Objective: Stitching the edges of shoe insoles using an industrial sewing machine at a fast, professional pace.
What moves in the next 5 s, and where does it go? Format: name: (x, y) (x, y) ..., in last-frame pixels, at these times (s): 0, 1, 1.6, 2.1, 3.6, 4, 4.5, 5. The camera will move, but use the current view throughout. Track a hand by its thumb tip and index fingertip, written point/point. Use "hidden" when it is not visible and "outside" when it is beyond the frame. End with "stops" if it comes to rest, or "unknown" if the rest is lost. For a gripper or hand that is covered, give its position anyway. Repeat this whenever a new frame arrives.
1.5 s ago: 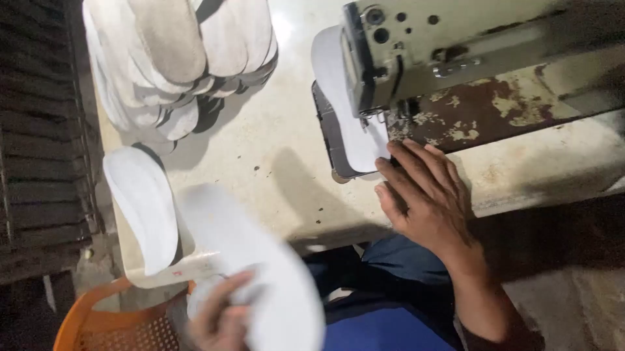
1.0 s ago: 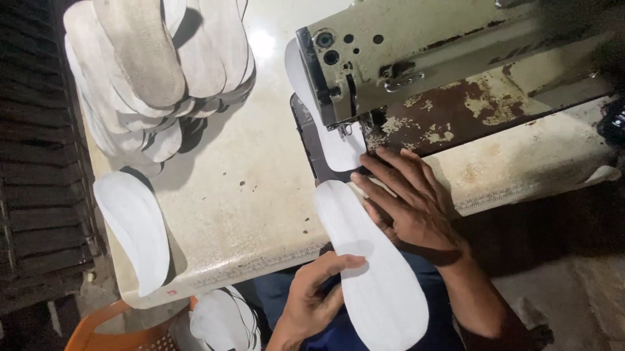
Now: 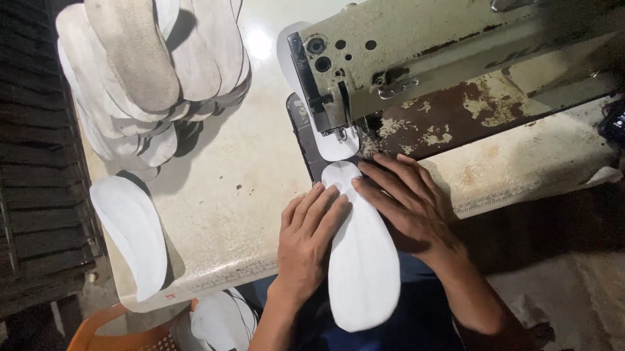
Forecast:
white fabric insole: (301, 93) (301, 93) (301, 93) (301, 93) (301, 93) (301, 93) (301, 93) (296, 10)
white fabric insole: (359, 246) (364, 225) (362, 211) (359, 204) (352, 178) (350, 169) (350, 157) (338, 147)
left hand: (337, 224)/(343, 200) (345, 207)/(351, 181) (346, 198)/(354, 169) (348, 209)/(349, 178) (352, 226)/(350, 175) (354, 221)/(348, 176) (381, 225)/(355, 178) (304, 116)/(280, 47)
right hand: (363, 208)/(353, 179) (370, 197)/(368, 167) (377, 190)/(370, 163) (391, 190)/(390, 168) outside outside (439, 198)/(440, 177) (348, 218)/(358, 178)

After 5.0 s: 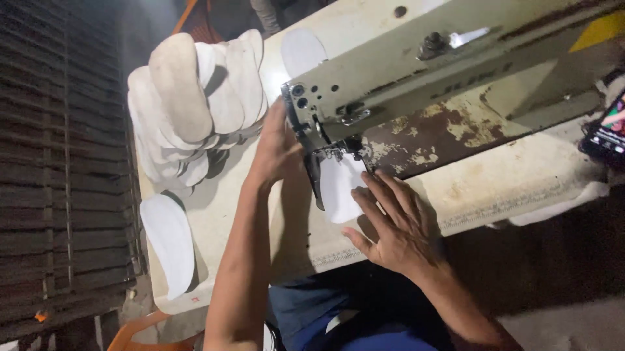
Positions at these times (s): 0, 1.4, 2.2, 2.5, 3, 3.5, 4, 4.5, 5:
white fabric insole: (305, 60) (176, 240) stops
white fabric insole: (337, 168) (317, 132) stops
off-white fabric insole: hidden hidden outside outside (287, 257) (354, 252) (354, 230) (358, 213) (352, 206)
left hand: (313, 143)/(291, 89) (211, 341)/(204, 341) (228, 343)/outside outside (295, 275)/(283, 253) (347, 259)/(353, 234) (345, 236)/(352, 214) (353, 220)/(355, 198) (298, 160)/(294, 146)
right hand: (344, 228)/(352, 193) (349, 204)/(354, 188) (340, 200)/(343, 177) (336, 201)/(342, 175) (345, 200)/(351, 174) (365, 199)/(351, 182) (362, 206)/(355, 184) (363, 206)/(355, 186) (359, 216)/(352, 189)

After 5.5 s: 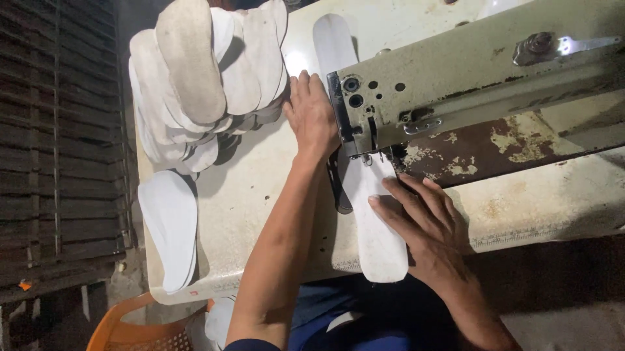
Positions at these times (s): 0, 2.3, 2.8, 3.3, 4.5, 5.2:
white fabric insole: (334, 59) (172, 225) stops
off-white fabric insole: (376, 213) (329, 178) (340, 172) (350, 171) (351, 157) (357, 145)
white fabric insole: hidden hidden hidden (194, 269) (375, 256) (379, 279)
right hand: (382, 229)/(372, 200) (387, 218)/(363, 202) (372, 225)/(366, 197) (373, 218)/(376, 193) (392, 218)/(376, 202) (404, 206)/(385, 184)

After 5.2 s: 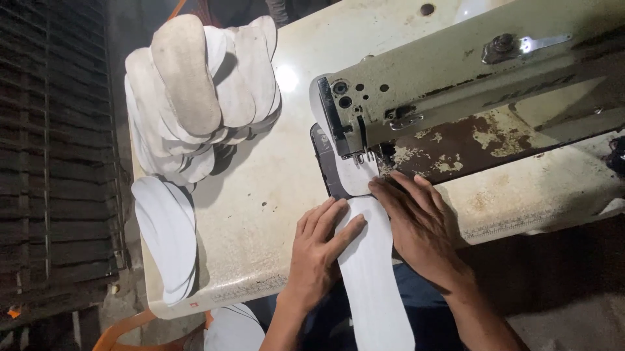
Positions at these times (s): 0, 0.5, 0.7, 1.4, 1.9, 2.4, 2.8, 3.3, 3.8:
off-white fabric insole: (342, 146) (328, 127) (328, 127) (328, 127) (328, 127) (328, 127) (328, 127) (327, 60) (328, 57)
white fabric insole: (371, 276) (376, 247) (379, 249) (379, 244) (381, 229) (382, 224) (383, 230) (372, 222) (366, 213)
left hand: (349, 238)/(359, 217) (346, 220)/(361, 194) (343, 219)/(361, 190) (345, 217)/(359, 188) (338, 221)/(357, 195) (344, 219)/(352, 194) (307, 174)/(312, 146) (342, 90)/(313, 61) (320, 79)/(304, 52)
right hand: (392, 205)/(372, 184) (390, 213)/(372, 191) (391, 212)/(370, 195) (387, 209)/(373, 197) (390, 205)/(377, 195) (381, 223)/(381, 198) (390, 213)/(380, 196) (376, 244)/(375, 193) (380, 245)/(371, 194)

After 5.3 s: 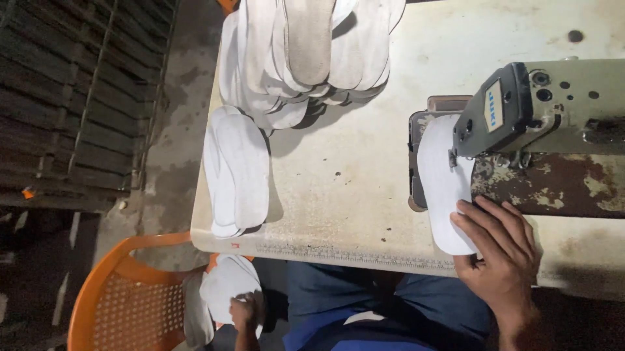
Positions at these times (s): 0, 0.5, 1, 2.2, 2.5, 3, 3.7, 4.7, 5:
white fabric insole: (444, 185) (444, 185) (444, 185) (482, 150) (483, 147) (524, 57) stops
white fabric insole: hidden (236, 289) (213, 297) (446, 284) (452, 273) (472, 273) (470, 261) (472, 243) (474, 240)
left hand: (246, 292)/(235, 298) (246, 295)/(233, 305) (191, 298)/(203, 293) (420, 311)/(428, 291) (423, 299)/(433, 287) (440, 287)/(444, 255) (452, 241)/(466, 222) (448, 224)/(463, 209) (449, 221)/(465, 206)
right hand: (471, 234)/(453, 215) (470, 228)/(454, 211) (475, 227)/(462, 208) (494, 224)/(485, 209) (499, 226)/(490, 207) (492, 240)/(479, 221) (486, 239)/(483, 218) (484, 237)/(497, 215) (487, 236)/(498, 216)

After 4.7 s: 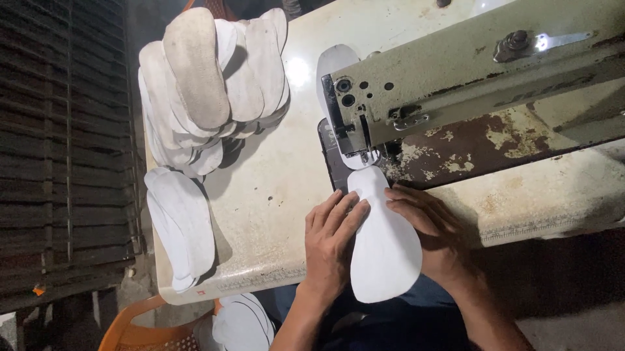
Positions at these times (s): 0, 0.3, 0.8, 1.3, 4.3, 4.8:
white fabric insole: (332, 73) (332, 73) (332, 73) (330, 64) (168, 233) (168, 233)
white fabric insole: (382, 234) (383, 231) (384, 221) (382, 220) (344, 173) (344, 173)
left hand: (357, 222)/(364, 204) (357, 220)/(365, 201) (352, 212)/(365, 190) (331, 108)/(314, 80) unknown
right hand: (391, 225)/(391, 203) (393, 224)/(393, 203) (390, 223)/(392, 204) (385, 237)/(394, 200) (391, 214)/(372, 199) (389, 209)/(375, 194)

